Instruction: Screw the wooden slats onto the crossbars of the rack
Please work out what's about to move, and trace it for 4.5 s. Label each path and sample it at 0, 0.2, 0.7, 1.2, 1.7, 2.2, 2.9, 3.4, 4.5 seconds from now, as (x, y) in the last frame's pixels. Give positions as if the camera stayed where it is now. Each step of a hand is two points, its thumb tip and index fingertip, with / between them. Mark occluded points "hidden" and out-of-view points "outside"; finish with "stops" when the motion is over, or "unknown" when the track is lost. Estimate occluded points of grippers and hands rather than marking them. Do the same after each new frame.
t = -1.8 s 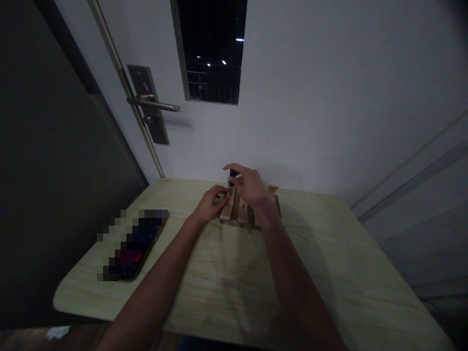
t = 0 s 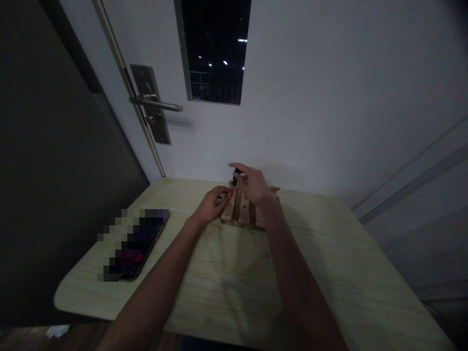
left hand: (231, 197)/(233, 194) (231, 197)/(233, 194) (227, 195)/(231, 193) (226, 205)/(228, 193) (227, 200)/(230, 190) (227, 195)/(230, 190) (226, 201)/(228, 192) (227, 202)/(229, 192) (230, 202)/(229, 192)

